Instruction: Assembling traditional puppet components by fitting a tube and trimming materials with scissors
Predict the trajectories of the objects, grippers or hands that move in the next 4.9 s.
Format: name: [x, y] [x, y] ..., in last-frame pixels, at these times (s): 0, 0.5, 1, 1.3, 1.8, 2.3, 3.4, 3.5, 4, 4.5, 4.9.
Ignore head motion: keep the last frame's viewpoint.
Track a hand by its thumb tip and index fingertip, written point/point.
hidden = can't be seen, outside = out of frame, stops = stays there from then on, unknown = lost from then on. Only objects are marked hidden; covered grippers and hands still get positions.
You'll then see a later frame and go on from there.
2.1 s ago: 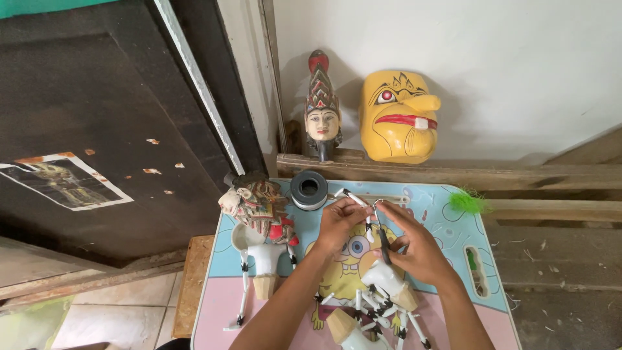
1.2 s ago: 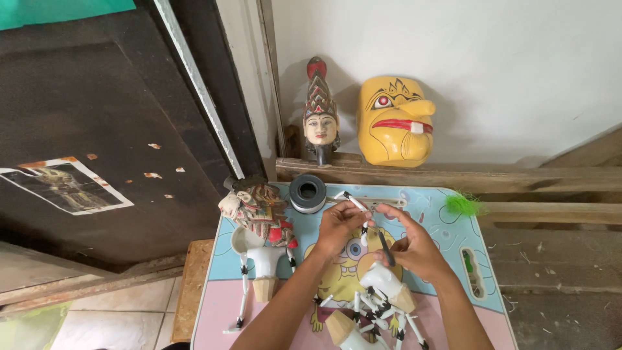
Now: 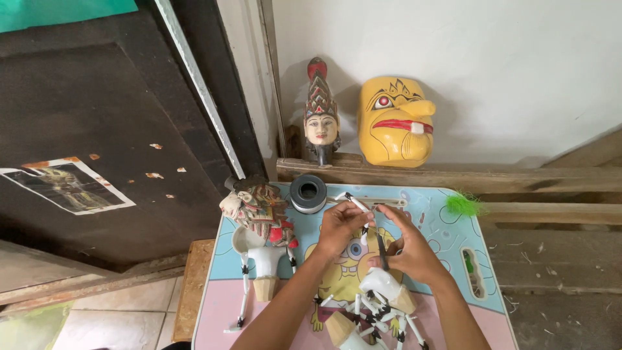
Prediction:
black-handled scissors: [381, 245] [386, 239] [388, 240] [387, 242] [388, 239] [388, 238] [392, 233] [393, 233] [386, 241] stops
right hand: [367, 263]/[379, 206] [373, 256]/[381, 207] [377, 257]/[380, 212] [374, 263]/[380, 218] [377, 252]/[379, 218] [377, 250]/[381, 225] [384, 247]/[397, 228] [384, 244]/[394, 224] [376, 259]/[383, 201] [374, 258]/[378, 208] [376, 257]/[379, 215]

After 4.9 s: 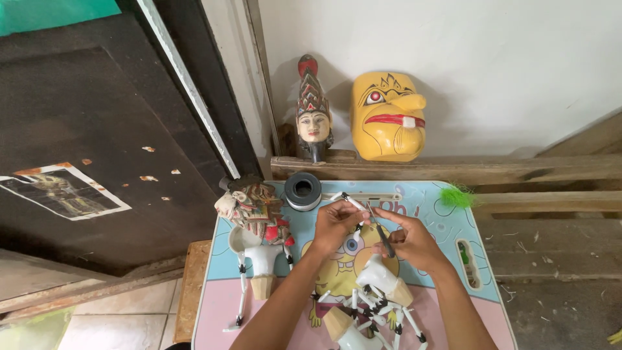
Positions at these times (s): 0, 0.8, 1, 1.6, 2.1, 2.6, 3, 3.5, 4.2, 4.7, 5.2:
black-handled scissors: [382, 235] [393, 216] [398, 213] [391, 210] [389, 212] [420, 211] [411, 214] [416, 223] stops
white jointed puppet arm with black bands: [359, 205] [342, 195] [344, 194] [349, 200] [359, 208] [342, 193] [345, 198] [333, 196] [353, 199] [358, 207] [364, 204]
left hand: [373, 214]/[364, 210] [351, 199]/[346, 190] [357, 203]/[350, 190] [366, 210]/[365, 199] [385, 236]/[372, 212] [339, 197]/[352, 195] [332, 198]/[354, 198] [328, 204]/[342, 201] [349, 205]/[354, 198] [355, 216]/[359, 206] [368, 210]/[370, 205]
right hand: [371, 252]/[374, 210] [388, 232]/[402, 187] [389, 225]/[401, 191] [376, 223]/[392, 198] [370, 235]/[382, 203] [429, 226]/[430, 212] [422, 221]/[425, 205] [370, 229]/[365, 220] [367, 220]/[370, 219] [382, 204]/[381, 204] [373, 210]/[371, 210]

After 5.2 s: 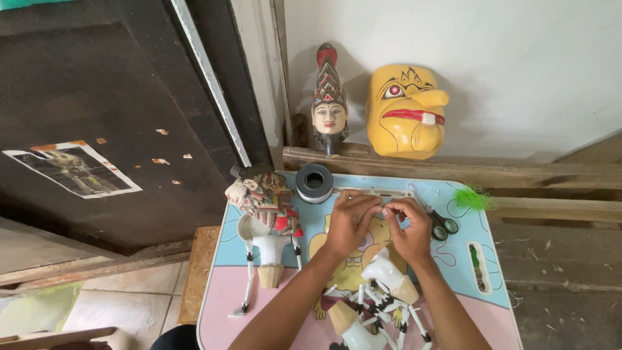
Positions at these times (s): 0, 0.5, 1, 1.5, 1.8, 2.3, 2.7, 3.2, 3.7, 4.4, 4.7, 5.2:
white puppet torso with wooden base: [390, 275] [390, 275] [389, 243] [389, 231] [395, 209] [400, 209] [403, 212] [400, 227] [402, 230] [397, 214] stops
left hand: [381, 207]/[383, 201] [373, 200]/[377, 197] [368, 196]/[369, 191] [368, 198]/[370, 195] [372, 202]/[375, 199] [373, 205]/[374, 203] [375, 205]/[378, 202] [380, 214]/[385, 215] [380, 214]/[384, 217] [374, 207]/[375, 206] stops
right hand: [385, 206]/[383, 207] [376, 235]/[380, 211] [384, 227]/[387, 217] [379, 235]/[389, 211] [387, 219]/[406, 191] [389, 216]/[405, 194] [394, 215]/[409, 193] [386, 217]/[389, 213] [390, 217]/[389, 214] [395, 212]/[399, 194] [392, 212]/[398, 195] [390, 212]/[396, 195]

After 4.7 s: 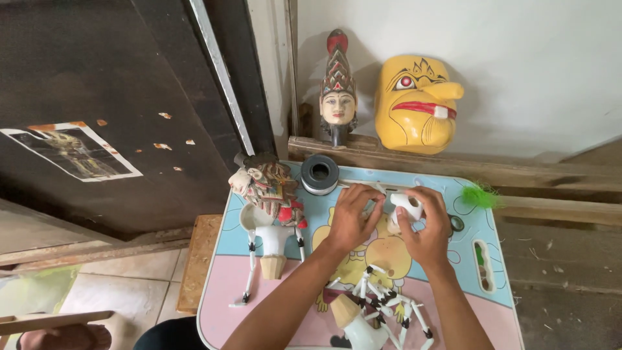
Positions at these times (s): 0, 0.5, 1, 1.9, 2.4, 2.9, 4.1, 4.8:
right hand: [401, 207]/[407, 190] [398, 206]/[406, 189] [397, 207]/[405, 189] [399, 206]/[408, 189] [397, 208]/[405, 190] [395, 209]/[418, 190] [397, 208]/[414, 195] [416, 207]/[409, 203]

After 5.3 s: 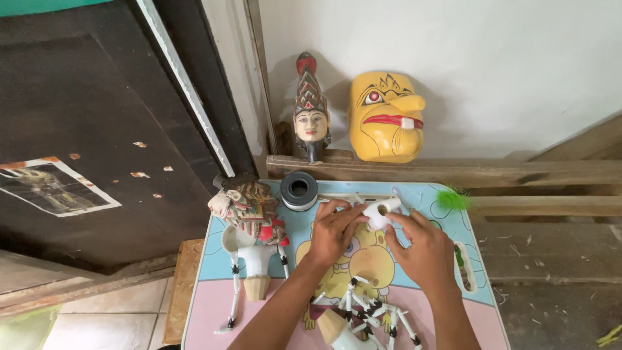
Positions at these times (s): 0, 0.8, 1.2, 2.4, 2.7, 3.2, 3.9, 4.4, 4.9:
left hand: [363, 217]/[364, 206] [370, 221]/[371, 211] [372, 224]/[375, 213] [367, 217]/[365, 215] [368, 219]/[366, 218] [371, 223]/[370, 225] [371, 223]/[369, 226] [369, 220]/[367, 221] [371, 224]/[371, 226]
right hand: [389, 227]/[388, 217] [382, 218]/[385, 207] [388, 214]/[387, 208] [396, 210]/[392, 212] [396, 210]/[392, 212] [397, 208]/[395, 211] [393, 212]/[394, 214] [397, 212]/[395, 201] [397, 215]/[393, 210]

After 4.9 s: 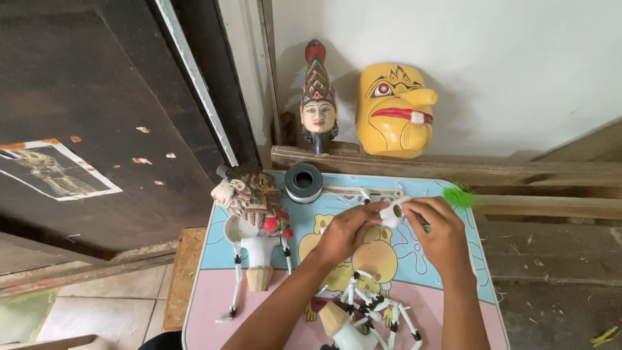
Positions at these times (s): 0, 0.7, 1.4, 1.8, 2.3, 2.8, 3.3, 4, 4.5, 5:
white puppet torso with wooden base: [392, 214] [390, 217] [385, 207] [383, 206] [363, 194] [368, 201] [375, 204] [382, 209] stops
left hand: [379, 219]/[379, 220] [378, 219]/[379, 223] [373, 210]/[369, 212] [371, 207]/[367, 208] [341, 190]/[343, 193] [350, 192]/[350, 196] [359, 198]/[358, 201] [366, 204]/[363, 206] [368, 205]/[366, 208] [369, 206]/[367, 208]
right hand: [405, 210]/[402, 205] [402, 210]/[400, 211] [398, 206]/[406, 186] [395, 206]/[399, 188] [397, 213]/[395, 206] [427, 198]/[430, 188] [411, 205]/[414, 196] [416, 207]/[413, 205] [414, 206]/[412, 202] [406, 206]/[403, 204]

